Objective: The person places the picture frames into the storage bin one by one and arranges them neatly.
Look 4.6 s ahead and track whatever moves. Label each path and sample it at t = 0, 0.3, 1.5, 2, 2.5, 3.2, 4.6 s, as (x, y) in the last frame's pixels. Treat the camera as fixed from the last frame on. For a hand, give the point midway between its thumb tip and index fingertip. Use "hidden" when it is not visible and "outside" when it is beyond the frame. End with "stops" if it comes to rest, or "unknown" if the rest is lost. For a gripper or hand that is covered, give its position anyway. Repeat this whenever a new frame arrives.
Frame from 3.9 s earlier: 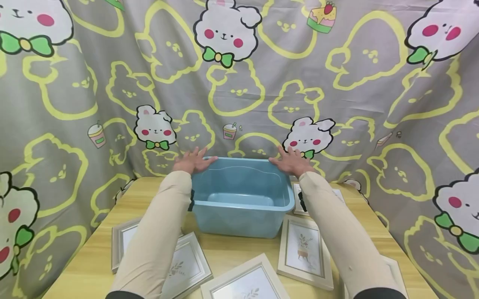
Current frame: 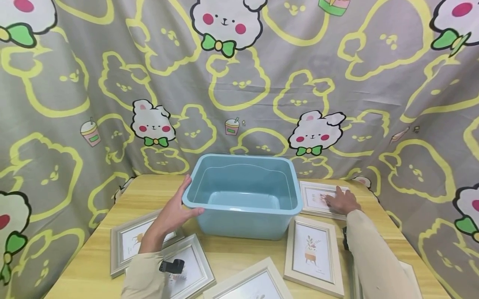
right hand: (335, 193) (345, 199) (352, 207) (353, 204) (355, 202) (355, 198) (353, 187)

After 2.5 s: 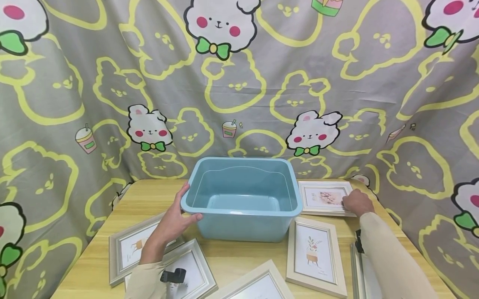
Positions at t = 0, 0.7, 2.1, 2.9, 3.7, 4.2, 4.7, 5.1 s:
white picture frame with pink flower print: (326, 198) (327, 196) (326, 193) (326, 191) (326, 189) (326, 188) (327, 185) (330, 180)
right hand: (354, 201) (355, 197) (352, 186) (352, 182) (347, 175) (347, 172) (348, 167) (353, 163)

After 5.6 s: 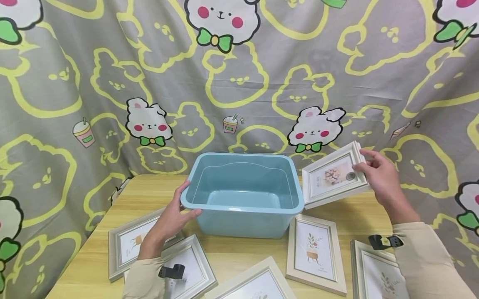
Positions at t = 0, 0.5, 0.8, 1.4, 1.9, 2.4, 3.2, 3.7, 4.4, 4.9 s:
white picture frame with pink flower print: (335, 175) (340, 169) (341, 166) (346, 158) (343, 156) (330, 159) (312, 170) (311, 172) (306, 172) (296, 177)
right hand: (361, 157) (368, 152) (373, 150) (383, 144) (382, 141) (366, 142) (343, 151) (338, 151) (328, 148) (313, 154)

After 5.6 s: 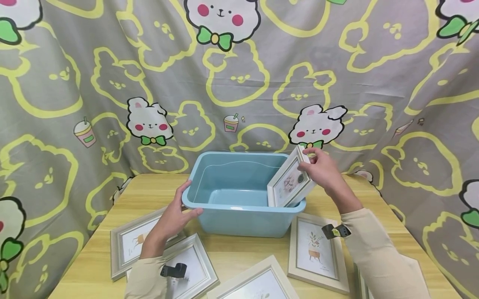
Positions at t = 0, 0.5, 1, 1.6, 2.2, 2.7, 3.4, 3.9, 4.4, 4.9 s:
right hand: (303, 159) (300, 162) (294, 165) (292, 167) (291, 169) (292, 169) (306, 173) (308, 184) (306, 198) (305, 213)

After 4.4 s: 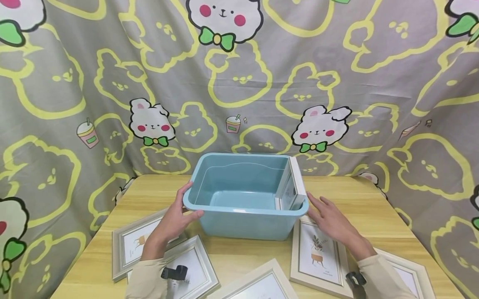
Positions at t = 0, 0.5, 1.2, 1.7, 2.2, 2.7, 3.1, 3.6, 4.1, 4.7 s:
beige picture frame with potted plant print: (320, 253) (320, 253) (320, 253) (320, 253) (318, 252) (319, 249) (321, 246) (323, 243) (324, 242) (329, 239)
right hand: (309, 200) (308, 215) (314, 225) (317, 224) (317, 224) (320, 219) (322, 213) (326, 208) (328, 208) (334, 206)

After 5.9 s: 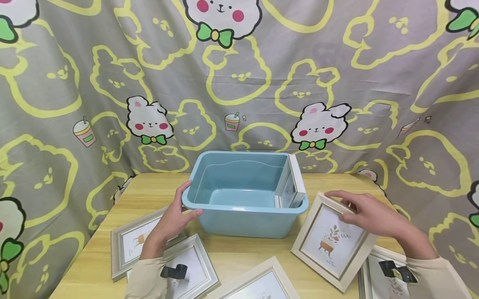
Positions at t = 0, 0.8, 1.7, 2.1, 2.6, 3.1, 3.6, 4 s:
beige picture frame with potted plant print: (334, 238) (342, 237) (349, 199) (351, 186) (354, 169) (355, 156) (342, 153) (326, 155)
right hand: (334, 207) (341, 206) (369, 173) (382, 162) (396, 150) (407, 140) (391, 136) (368, 137)

